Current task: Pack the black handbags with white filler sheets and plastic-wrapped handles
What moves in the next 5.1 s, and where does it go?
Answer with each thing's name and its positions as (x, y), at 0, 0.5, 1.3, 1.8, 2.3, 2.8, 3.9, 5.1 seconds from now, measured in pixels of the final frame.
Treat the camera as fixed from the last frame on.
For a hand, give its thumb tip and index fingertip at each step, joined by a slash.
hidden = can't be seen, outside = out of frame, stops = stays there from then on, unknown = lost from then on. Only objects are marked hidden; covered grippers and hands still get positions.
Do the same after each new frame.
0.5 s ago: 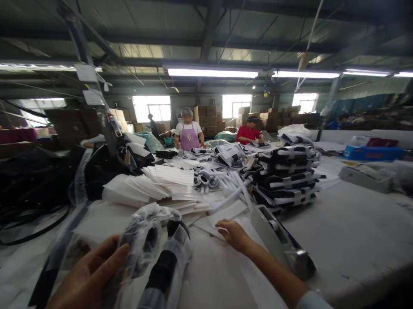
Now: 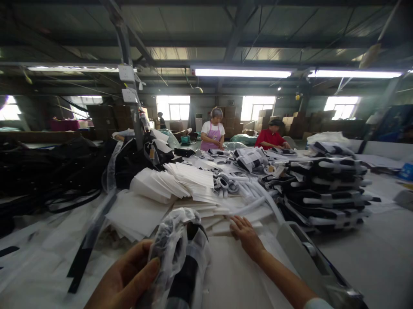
black handbag with plastic-wrapped handles: (182, 270) (172, 267) (177, 294) (177, 303) (183, 307) (180, 302) (175, 297) (177, 288)
brown cardboard strip: hidden hidden (247, 281) (236, 270) (193, 273) (180, 269) (169, 265) (169, 283)
brown cardboard strip: hidden hidden (242, 265) (238, 255) hidden hidden hidden hidden
right hand: (238, 232)/(229, 228) (238, 234)/(232, 237) (243, 279)/(242, 267) (244, 261)/(242, 262) (200, 279)/(200, 282) (181, 266)/(187, 265) (173, 263)/(173, 277) unknown

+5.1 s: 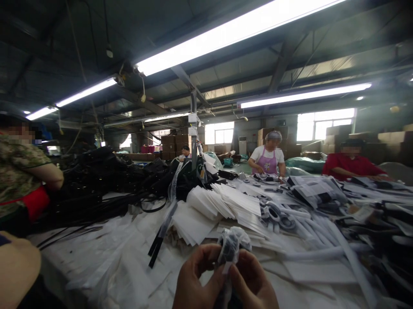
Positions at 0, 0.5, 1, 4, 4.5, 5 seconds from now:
black handbag with plastic-wrapped handles: (232, 273) (231, 273) (232, 281) hidden hidden (239, 284)
left hand: (229, 266)/(224, 254) (226, 267)/(224, 257) (226, 266)/(225, 263) unknown

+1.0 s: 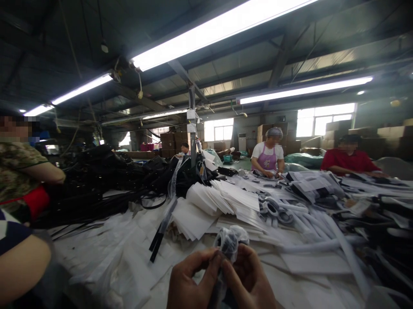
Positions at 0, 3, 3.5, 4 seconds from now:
right hand: (226, 260)/(233, 249) outside unknown

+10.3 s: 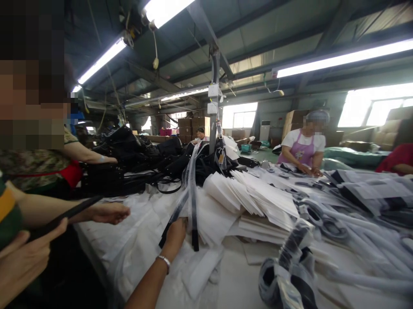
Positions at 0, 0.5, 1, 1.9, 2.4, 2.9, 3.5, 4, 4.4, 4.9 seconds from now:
black handbag with plastic-wrapped handles: (290, 273) (290, 273) (290, 273) (290, 273) (290, 273) (290, 273) outside outside outside outside
hang tag with string loop: hidden (186, 252) outside (296, 296) outside hidden hidden outside outside outside
left hand: (188, 222)/(186, 220) (185, 227)/(186, 234) (233, 246)/(238, 263) (279, 232)/(279, 240) (363, 295)/outside outside outside outside outside outside

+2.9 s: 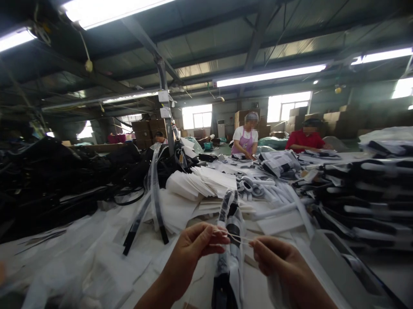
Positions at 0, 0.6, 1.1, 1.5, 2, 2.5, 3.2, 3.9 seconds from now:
hang tag with string loop: (276, 288) (256, 281) (244, 277) (235, 274) (237, 260) (222, 251) (216, 257) hidden
left hand: (211, 224)/(218, 235) (228, 253)/(232, 256) (216, 253)/(217, 248) (205, 251)/(206, 243) (218, 261)/(214, 241) (216, 257)/(212, 233) (217, 262)/(213, 238) (219, 259)/(229, 248)
right hand: (253, 242)/(250, 251) (224, 251)/(226, 267) (230, 272)/(225, 252) (240, 278)/(235, 261) (238, 258)/(232, 257) (224, 256)/(221, 242) (225, 264)/(211, 225) (230, 268)/(210, 222)

